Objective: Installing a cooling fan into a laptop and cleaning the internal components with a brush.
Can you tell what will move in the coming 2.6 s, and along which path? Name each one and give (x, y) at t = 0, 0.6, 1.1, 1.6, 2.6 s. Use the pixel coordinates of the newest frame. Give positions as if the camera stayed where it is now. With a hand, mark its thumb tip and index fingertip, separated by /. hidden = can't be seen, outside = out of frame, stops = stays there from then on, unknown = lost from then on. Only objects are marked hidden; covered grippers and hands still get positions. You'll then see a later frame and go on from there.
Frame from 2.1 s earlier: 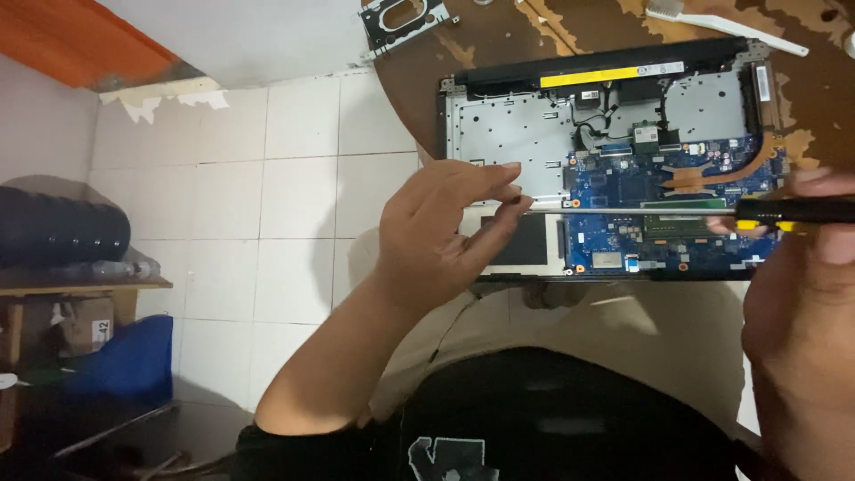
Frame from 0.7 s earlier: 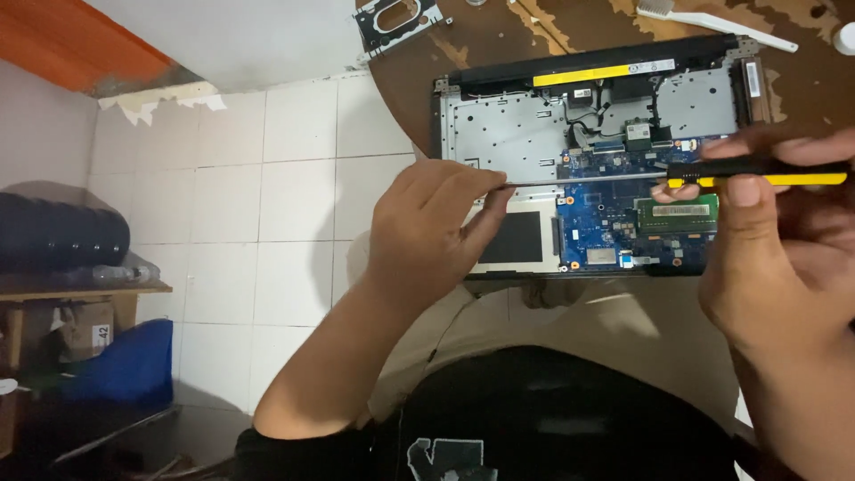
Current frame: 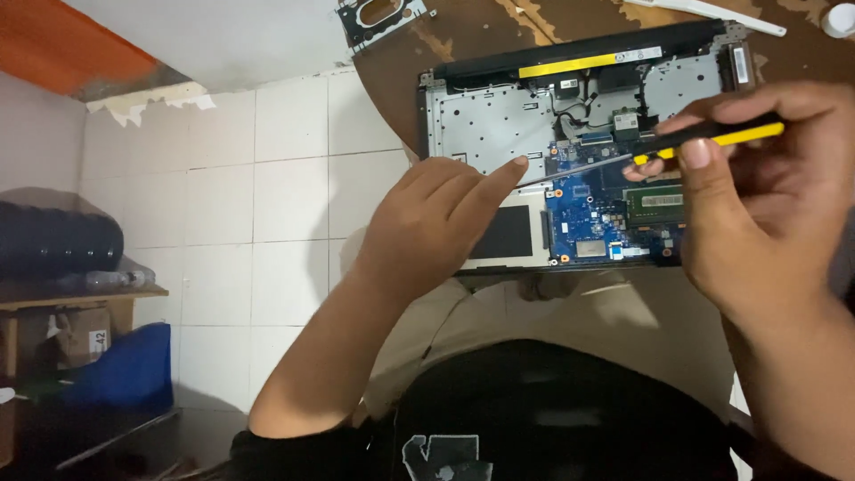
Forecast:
yellow and black screwdriver: (644, 156) (625, 142) (635, 130) (580, 53) (487, 37)
left hand: (489, 182)/(518, 165) (493, 187)/(513, 157) (425, 146)/(436, 99) (432, 152)/(413, 99) (433, 156)/(411, 101)
right hand: (696, 134)/(733, 114) (663, 117)/(698, 99) (682, 102)/(721, 82) (614, 17)/(609, 15) (491, 17)/outside

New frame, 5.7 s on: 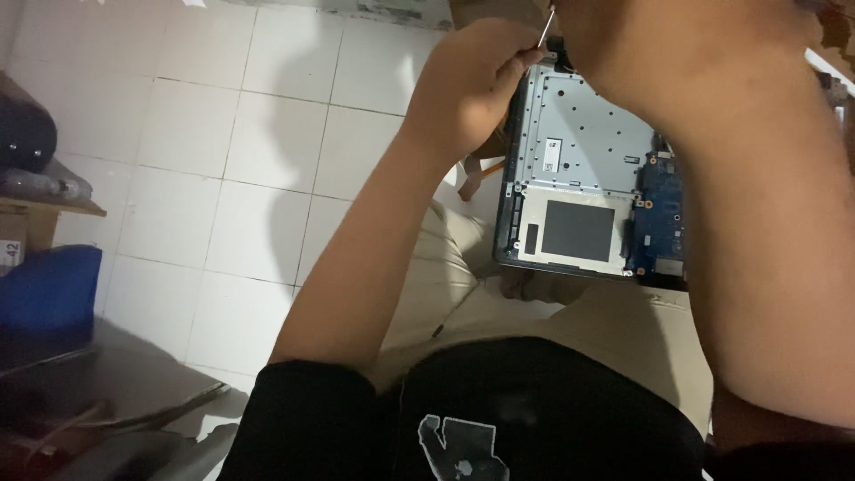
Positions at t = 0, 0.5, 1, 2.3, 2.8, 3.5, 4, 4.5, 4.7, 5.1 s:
yellow and black screwdriver: hidden (537, 33) (559, 16) (564, 56) (571, 54) (552, 62) (550, 46) (575, 84) (565, 104) (562, 104)
left hand: (526, 53)/(533, 59) (531, 48)/(531, 61) (512, 58)/(496, 82) (519, 100)/(532, 57) (521, 101)/(532, 62) (522, 98)/(533, 75) (506, 77)/(487, 93) (522, 129)/(519, 58) (521, 127)/(520, 64) (519, 127)/(520, 78)

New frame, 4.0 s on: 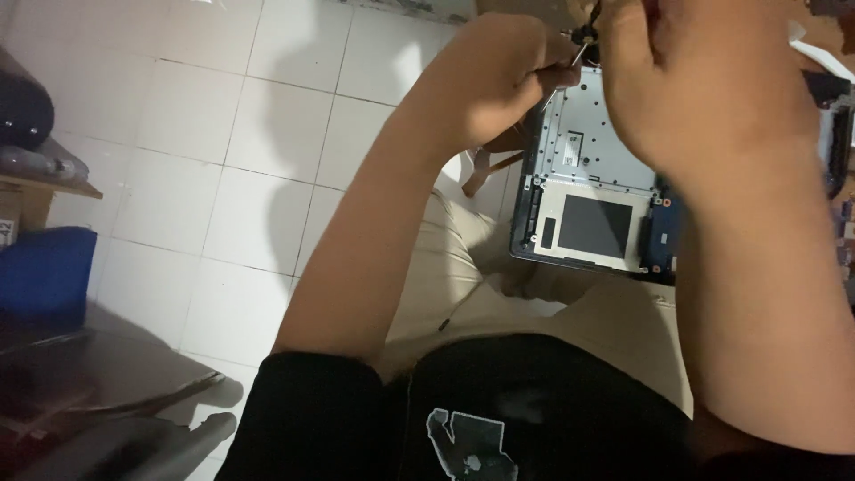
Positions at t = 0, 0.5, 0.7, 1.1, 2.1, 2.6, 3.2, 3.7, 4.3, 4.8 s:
yellow and black screwdriver: (586, 40) (612, 78) (601, 98) (597, 98) (596, 105) (595, 106) (560, 141) (569, 123) outside outside
left hand: (535, 71)/(516, 85) (543, 125)/(544, 54) (542, 124)/(543, 61) (540, 124)/(543, 75) (543, 123)/(529, 86) (543, 123)/(541, 70) (541, 122)/(548, 61) (543, 117)/(548, 63) (532, 161)/(548, 65) (545, 157)/(556, 94)
right hand: (632, 4)/(631, 12) (644, 37)/(647, 29) (635, 55)/(633, 40) (632, 57)/(631, 40) (635, 72)/(622, 57) (614, 82)/(619, 58) (585, 77)/(607, 60) (589, 78)/(600, 71) outside outside

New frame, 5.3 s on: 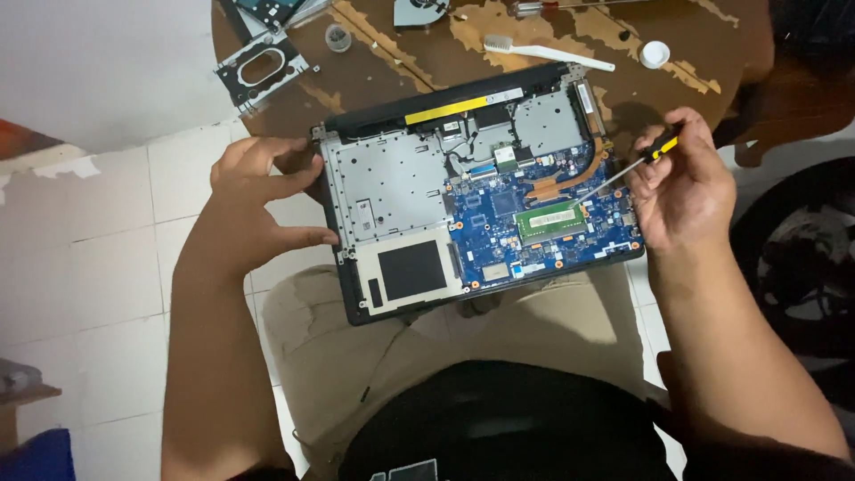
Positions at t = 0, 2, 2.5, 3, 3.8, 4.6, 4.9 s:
yellow and black screwdriver: (643, 159) outside outside outside (495, 146) (500, 165) (497, 171)
silver laptop cooling fan: (421, 9) (421, 9) (436, 13) (445, 10) (402, 193) (430, 215) (430, 228)
right hand: (683, 128)/(671, 124) outside (454, 4)/outside (469, 17)/outside (467, 204)/(439, 118) (467, 197)/(434, 173) (465, 205)/(428, 186)

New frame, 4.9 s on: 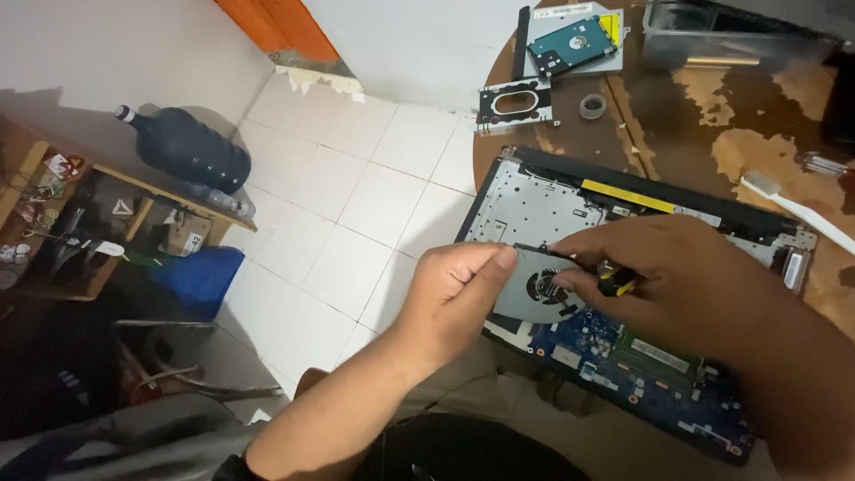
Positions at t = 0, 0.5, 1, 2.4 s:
yellow and black screwdriver: (617, 279) (625, 276) (622, 281) (685, 225)
silver laptop cooling fan: (538, 286) (550, 288) (548, 291) (536, 250)
left hand: (509, 251)/(475, 295) (513, 250)/(483, 297) (520, 258)/(480, 299) (516, 266)/(537, 249)
right hand: (566, 285)/(550, 252) (572, 278)/(554, 248) (570, 280)/(550, 254) (569, 272)/(600, 285)

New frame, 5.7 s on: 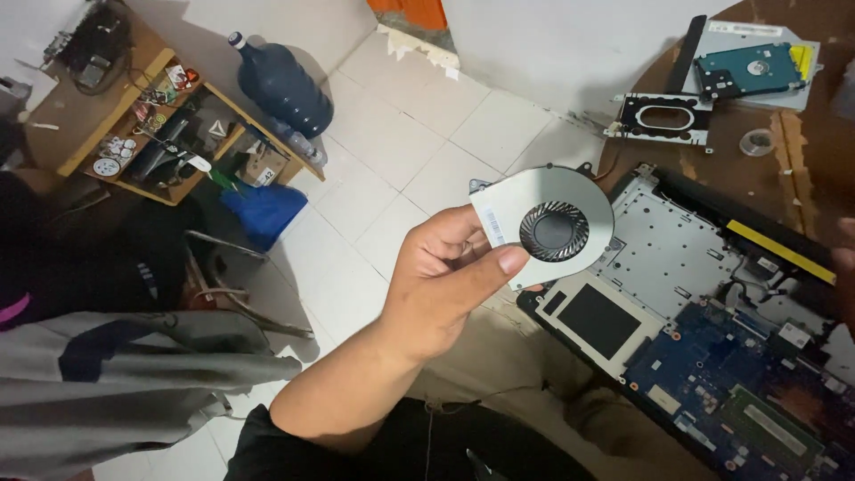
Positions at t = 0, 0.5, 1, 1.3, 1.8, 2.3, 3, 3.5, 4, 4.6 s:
silver laptop cooling fan: (545, 226) (549, 226) (542, 224) (548, 230) (549, 231) (587, 273) (567, 278) (610, 261) (802, 271) outside
left hand: (521, 257)/(534, 221) (523, 253)/(540, 217) (519, 240)/(533, 203) (525, 247)/(541, 211) (528, 249)/(543, 218) (543, 268)/(571, 267) (548, 292)/(559, 289) (578, 282)/(572, 284) (783, 293)/(759, 273) (838, 314)/(819, 279)

